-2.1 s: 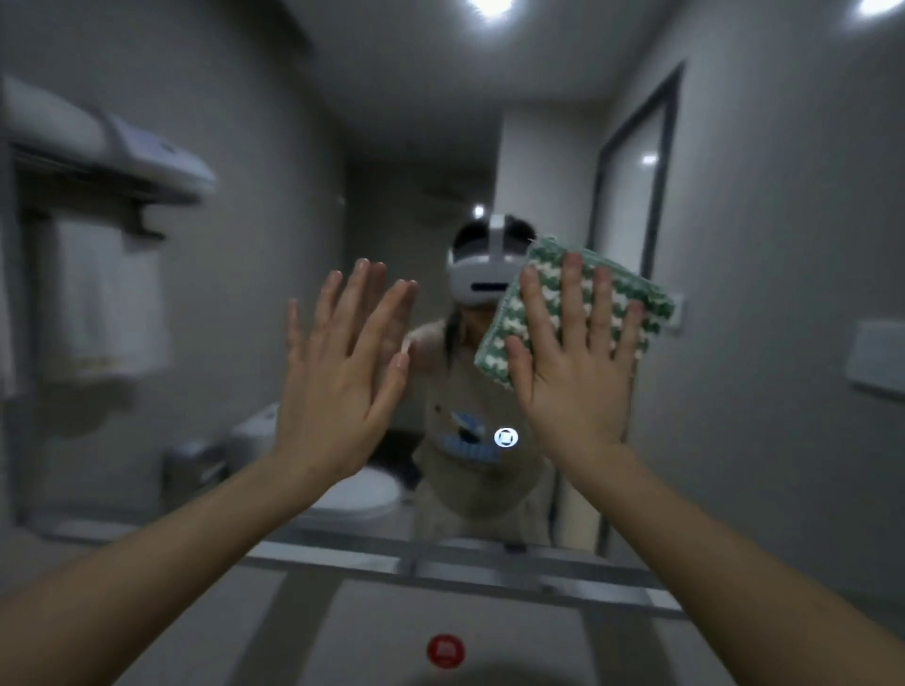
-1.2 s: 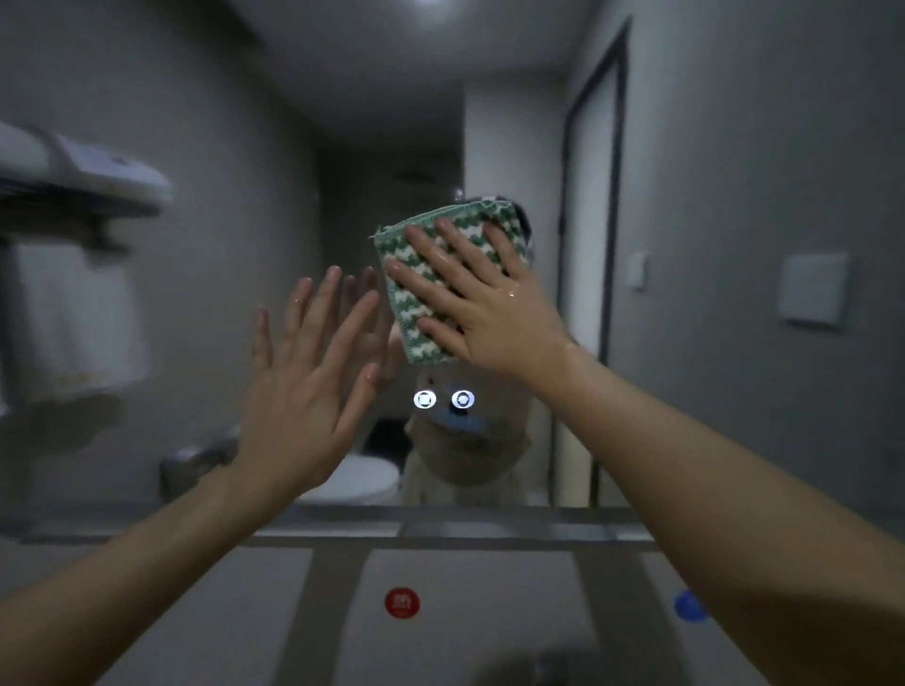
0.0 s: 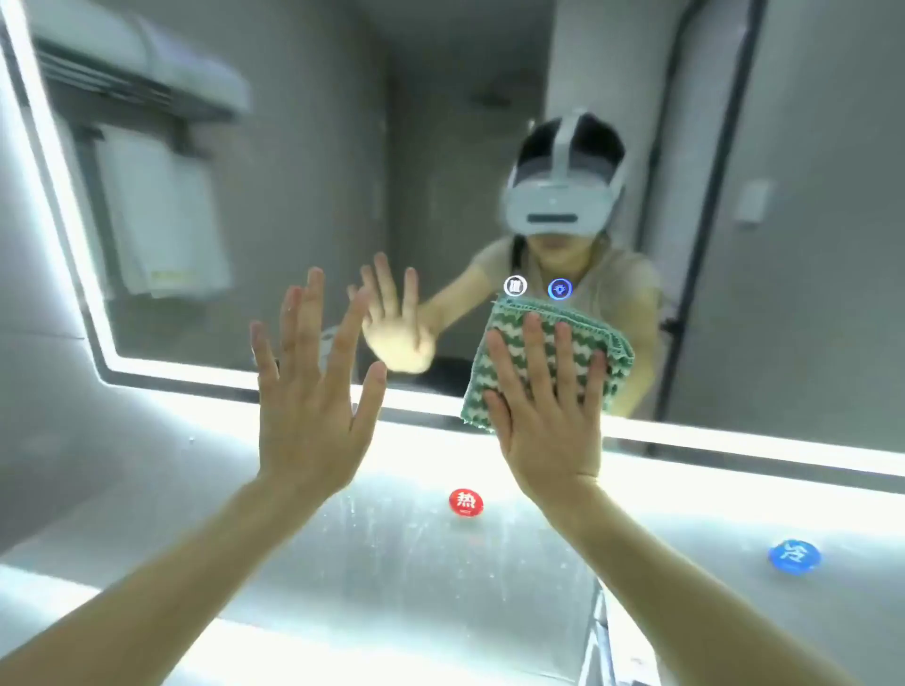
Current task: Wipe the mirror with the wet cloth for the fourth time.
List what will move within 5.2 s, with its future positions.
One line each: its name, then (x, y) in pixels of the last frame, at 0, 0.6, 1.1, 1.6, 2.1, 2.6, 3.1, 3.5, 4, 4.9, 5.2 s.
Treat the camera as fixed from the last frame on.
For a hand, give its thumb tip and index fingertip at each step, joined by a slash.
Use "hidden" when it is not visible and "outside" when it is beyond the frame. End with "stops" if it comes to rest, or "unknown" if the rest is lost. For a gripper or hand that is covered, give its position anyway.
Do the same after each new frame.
green and white zigzag cloth: (546, 366) (344, 201) (635, 55) (774, 164) (597, 190) outside outside outside outside (763, 472) (765, 517)
left hand: (376, 355)/(358, 286) (276, 198)/(236, 124) (430, 189)/(406, 109) (494, 251)/(483, 176) (349, 261)/(324, 188) (359, 174)/(332, 70) outside outside outside (688, 475)/(670, 389) (549, 557)/(547, 451)
right hand: (490, 381)/(501, 325) (298, 219)/(283, 154) (570, 73)/outside (708, 174)/(736, 99) (531, 197)/(556, 132) outside outside outside outside (724, 521)/(713, 430) (806, 573)/(708, 462)

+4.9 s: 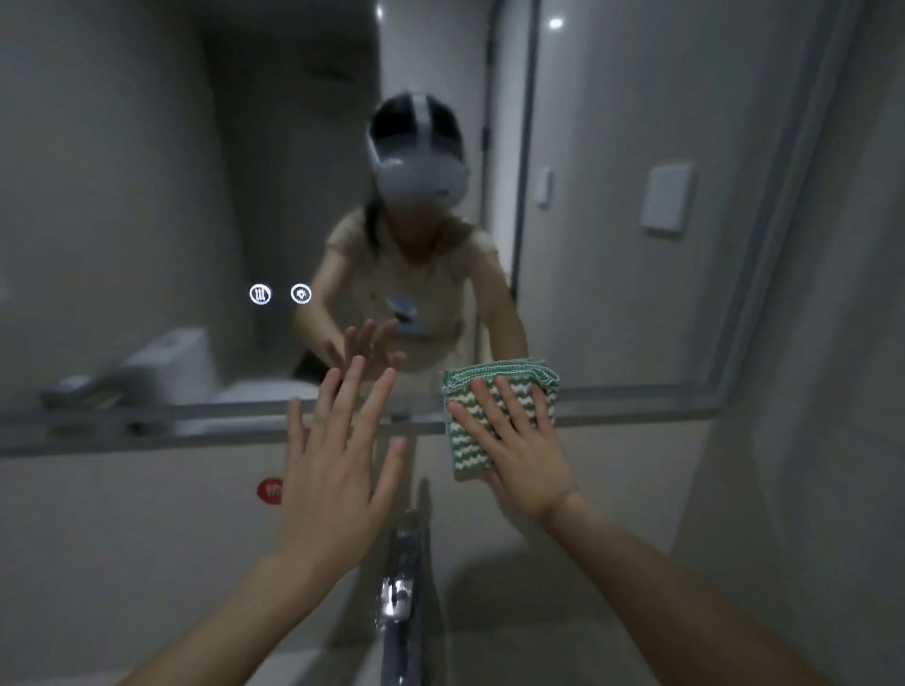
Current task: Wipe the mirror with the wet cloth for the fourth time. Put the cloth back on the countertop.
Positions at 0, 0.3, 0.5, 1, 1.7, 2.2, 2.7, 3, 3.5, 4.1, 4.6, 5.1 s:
green and white zigzag cloth: (502, 417) (501, 451) (456, 563) outside hidden hidden hidden hidden hidden hidden hidden hidden
left hand: (400, 436)/(389, 370) (292, 526)/(286, 438) (188, 632)/(189, 521) outside unknown
right hand: (487, 459)/(458, 392) (533, 484)/(456, 418) (490, 547)/(430, 490) outside unknown

